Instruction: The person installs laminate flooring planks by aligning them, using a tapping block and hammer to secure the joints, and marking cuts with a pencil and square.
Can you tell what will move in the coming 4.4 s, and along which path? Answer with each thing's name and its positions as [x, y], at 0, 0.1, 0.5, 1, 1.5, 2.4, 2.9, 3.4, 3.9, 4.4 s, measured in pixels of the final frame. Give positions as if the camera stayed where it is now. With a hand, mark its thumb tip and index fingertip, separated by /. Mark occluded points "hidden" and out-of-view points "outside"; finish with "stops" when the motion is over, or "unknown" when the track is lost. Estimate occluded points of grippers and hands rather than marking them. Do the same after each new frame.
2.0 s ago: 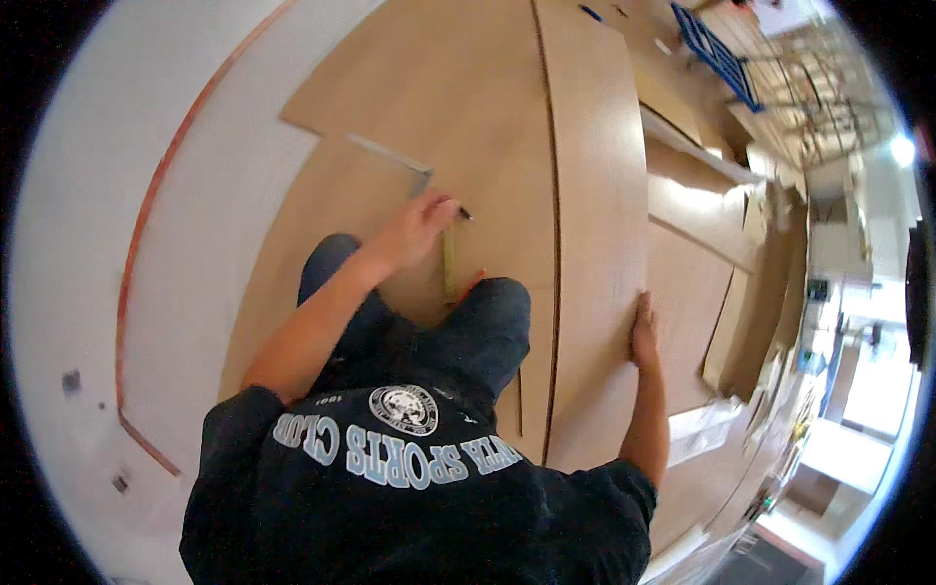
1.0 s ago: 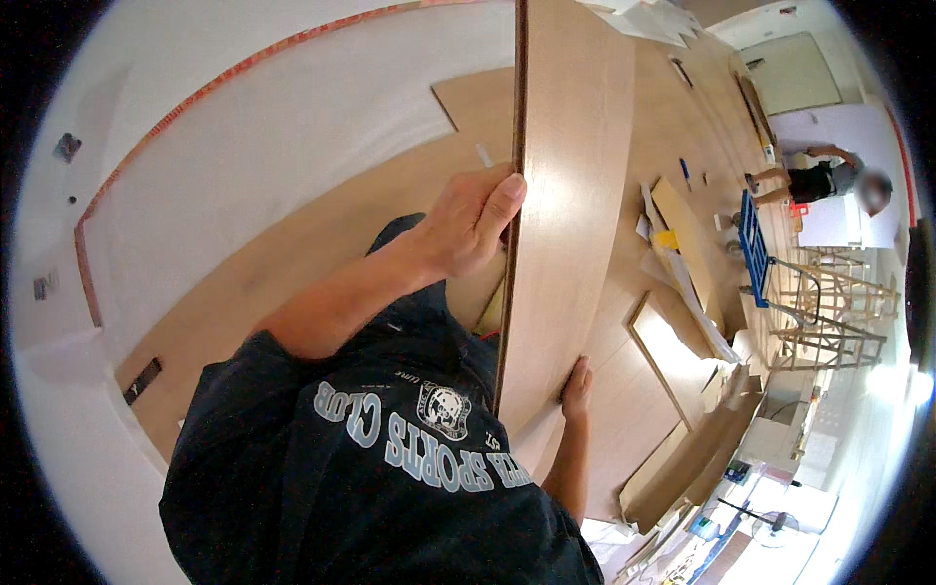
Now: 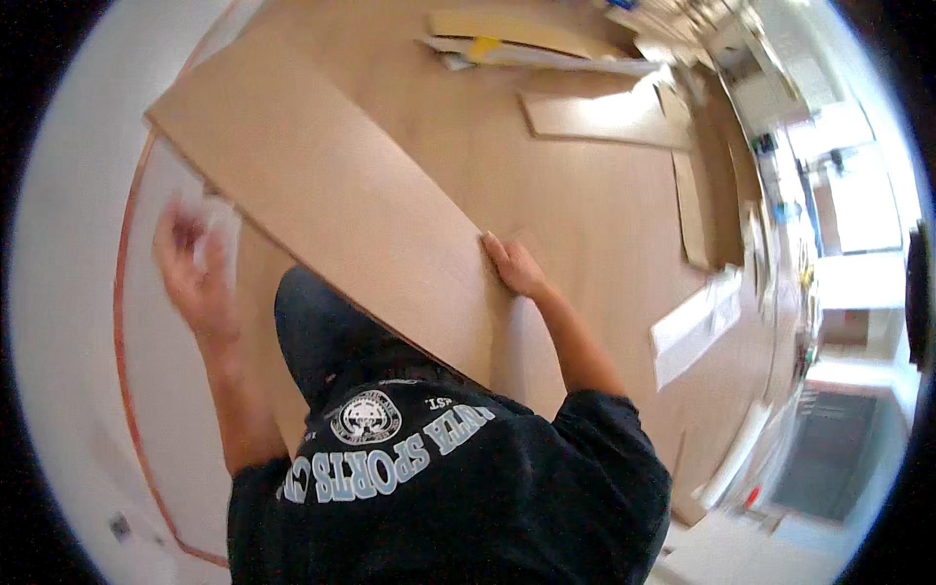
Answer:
long light-wood laminate plank: [402, 256] [410, 258] [412, 300] [393, 267] [373, 269] [375, 312] [386, 311] [281, 382] [199, 335] [81, 324]
left hand: [214, 230]/[185, 202] [245, 273]/[232, 250] [255, 295]/[276, 279] [159, 371]/[163, 346] [155, 396]/[158, 372] [160, 426]/[154, 402] [170, 412]/[165, 386] [185, 457]/[184, 433] [183, 424]/[178, 393] [103, 436]/[93, 403]
right hand: [487, 235]/[490, 259] [490, 230]/[498, 261] [405, 240]/[404, 218] [593, 275]/[558, 277] [595, 285]/[569, 275] [598, 228]/[584, 199] [606, 215]/[583, 200] [576, 172]/[554, 172] outside [202, 79]/[238, 70]

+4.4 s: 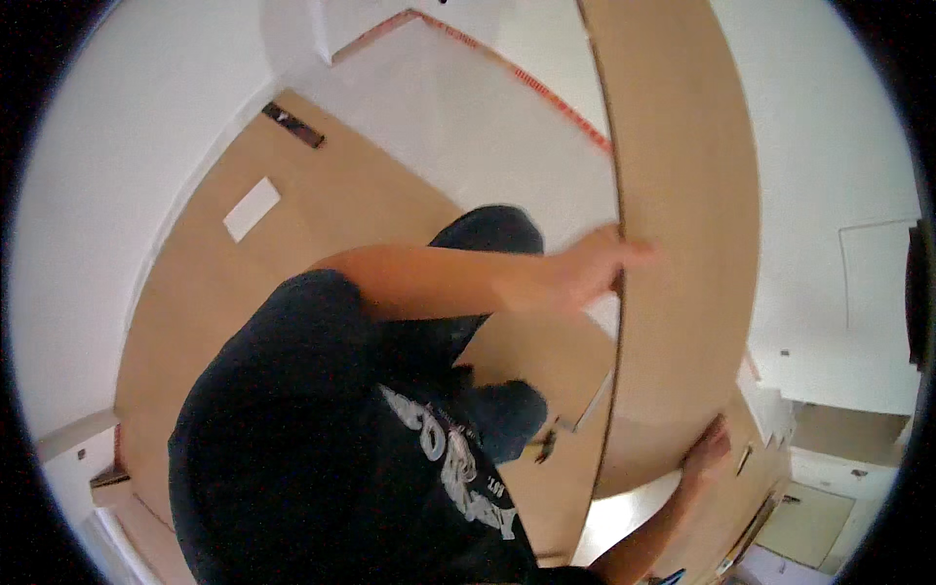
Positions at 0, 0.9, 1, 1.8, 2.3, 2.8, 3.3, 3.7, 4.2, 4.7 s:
long light-wood laminate plank: [687, 241] [485, 216] [482, 216] [481, 209] [477, 208] [476, 209] [480, 204] [478, 202] [471, 207] [472, 229]
left hand: [659, 246]/[669, 243] [401, 163]/[403, 179] [400, 162]/[401, 179] [466, 133]/[454, 134] [415, 103]/[405, 95] [405, 100]/[393, 92] [456, 114]/[439, 125] [454, 107]/[437, 117] [446, 110]/[431, 119] [434, 133]/[427, 126]
right hand: [718, 416]/[703, 424] [558, 219]/[564, 234] [556, 218]/[562, 233] [554, 214]/[560, 227] [552, 215]/[556, 230] [550, 218]/[555, 230] [558, 214]/[561, 230] [553, 208]/[557, 222] [551, 213]/[555, 226] [573, 231]/[576, 244]

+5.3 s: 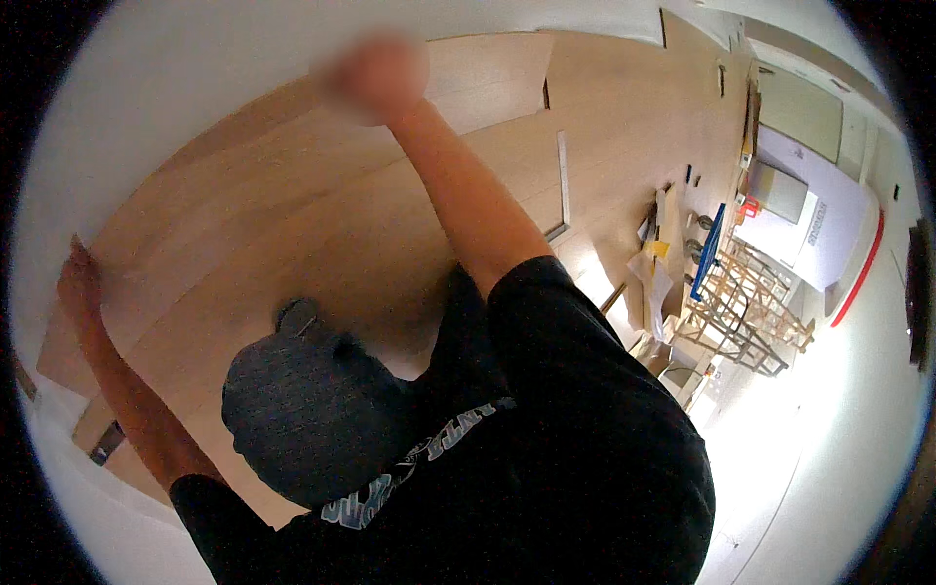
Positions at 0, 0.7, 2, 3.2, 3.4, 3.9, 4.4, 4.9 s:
long light-wood laminate plank: [252, 173] [255, 163] [274, 155] [238, 87] stops
claw hammer with yellow handle: hidden hidden hidden hidden hidden [516, 238] [506, 208] [544, 185]
white rectangular tapping block: [192, 491] [192, 491] [192, 491] [192, 491] [215, 503] [178, 426] [150, 304] [120, 104]
left hand: [82, 258]/[71, 245] [87, 231]/[85, 247] [168, 161]/[164, 152] [126, 396]/[118, 399] [171, 451]/[164, 456] [173, 364]/[152, 356] [175, 321]/[137, 315] [121, 153]/[100, 98]
right hand: [325, 70]/[345, 62] [331, 63]/[351, 55] [346, 58]/[352, 53] [375, 134]/[356, 114] [444, 130]/[446, 105] [522, 297]/[532, 296] [508, 205]/[513, 214] [539, 196]/[543, 207]

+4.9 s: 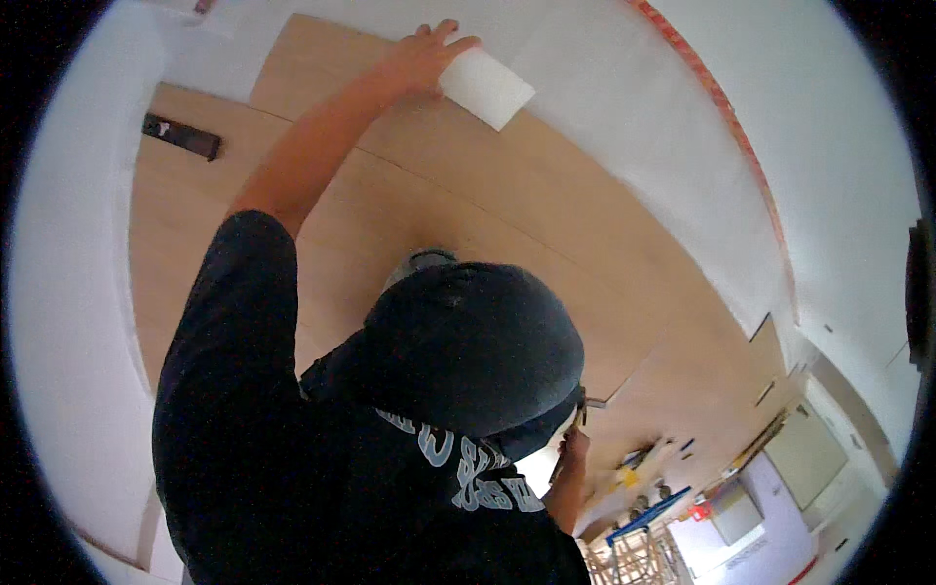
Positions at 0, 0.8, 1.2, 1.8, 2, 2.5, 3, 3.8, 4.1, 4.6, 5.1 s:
claw hammer with yellow handle: [581, 418] [626, 215] [613, 60] [601, 50] [618, 32] [615, 47] [612, 46] [640, 46] [601, 49] [563, 86] [556, 75]
white rectangular tapping block: [486, 85] [491, 56] [493, 62] [509, 60] [516, 61] [528, 60] [528, 60] [521, 81] [493, 96] [476, 117] [458, 136]
left hand: [430, 97]/[473, 44] [471, 30]/[470, 27] [470, 40]/[469, 32] [498, 39]/[494, 31] [502, 39]/[497, 30] [509, 36]/[503, 28] [507, 38]/[504, 31] [493, 55]/[487, 46] [479, 70]/[477, 56] [459, 93]/[460, 80] [444, 105]/[445, 91]
right hand: [572, 422]/[568, 430] [620, 230]/[632, 224] [612, 74]/[624, 65] [611, 54]/[614, 39] [622, 44]/[628, 29] [619, 59]/[622, 42] [621, 53]/[624, 36] [630, 65]/[638, 47] [607, 77]/[614, 55] [577, 99]/[583, 77] [558, 106]/[564, 80]

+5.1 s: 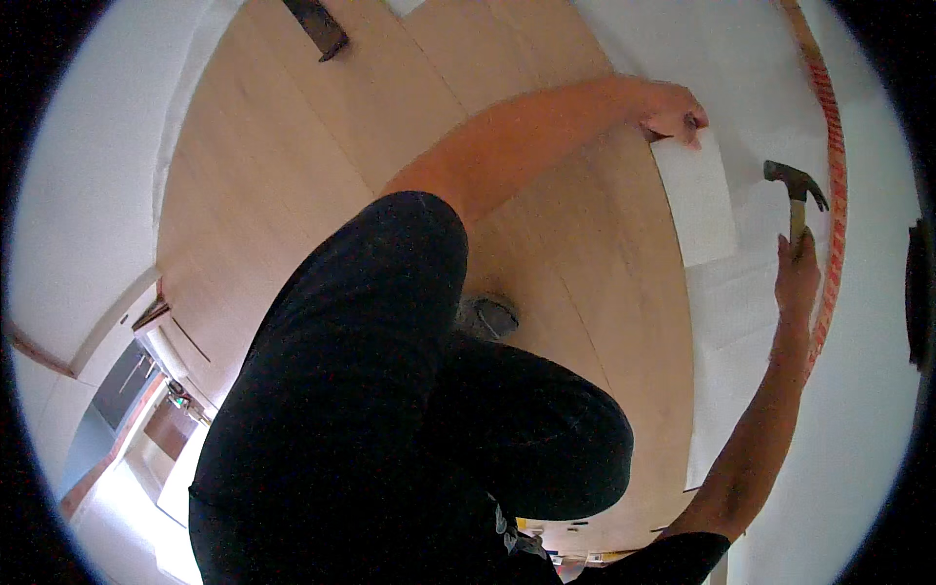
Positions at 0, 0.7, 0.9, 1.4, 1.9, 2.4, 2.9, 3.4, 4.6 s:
claw hammer with yellow handle: [797, 224] [642, 346] [597, 372] [591, 378] [591, 378] [591, 378] [619, 403] hidden [665, 397]
white rectangular tapping block: [696, 197] [685, 138] [709, 195] [723, 340] [722, 370] [716, 380] [715, 374] [715, 375] [711, 363]
left hand: [697, 153]/[698, 136] [679, 81]/[679, 64] [699, 146]/[706, 119] [722, 312]/[749, 305] [706, 358]/[741, 356] [682, 374]/[700, 378] [677, 372]/[697, 370] stops
right hand: [776, 243]/[792, 225] [622, 349]/[641, 347] [585, 371]/[608, 364] [673, 379]/[682, 402] [670, 380]/[681, 403] [669, 385]/[681, 402] [609, 406]/[627, 400] [758, 417]/[760, 407] [661, 390]/[657, 394]

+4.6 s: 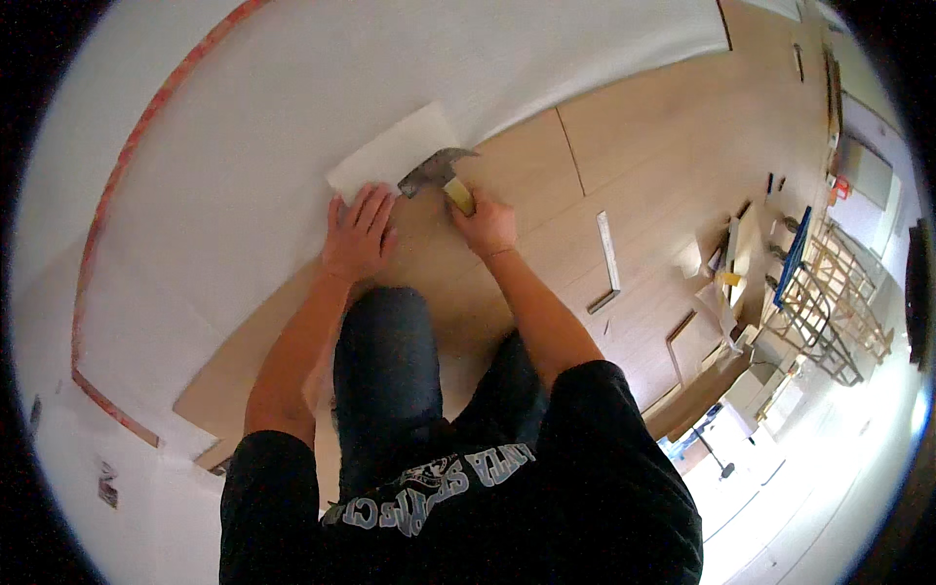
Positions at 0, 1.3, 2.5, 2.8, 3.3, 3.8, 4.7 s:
claw hammer with yellow handle: [459, 197] [452, 173] [258, 396] [255, 400] [253, 387] [246, 393] [147, 437]
white rectangular tapping block: [392, 154] [245, 417] [193, 433] [195, 438] [191, 427] [186, 427] [181, 433]
left hand: [390, 229]/[390, 198] [280, 440]/[259, 435] [211, 433]/[190, 437] [214, 438]/[194, 443] [206, 429]/[197, 434] [201, 431]/[191, 434] [192, 430]/[182, 437]
right hand: [450, 204]/[470, 195] [436, 196]/[459, 180] [266, 393]/[264, 373] [263, 396]/[259, 376] [266, 390]/[264, 372] [256, 396]/[248, 377] [151, 430]/[145, 428]

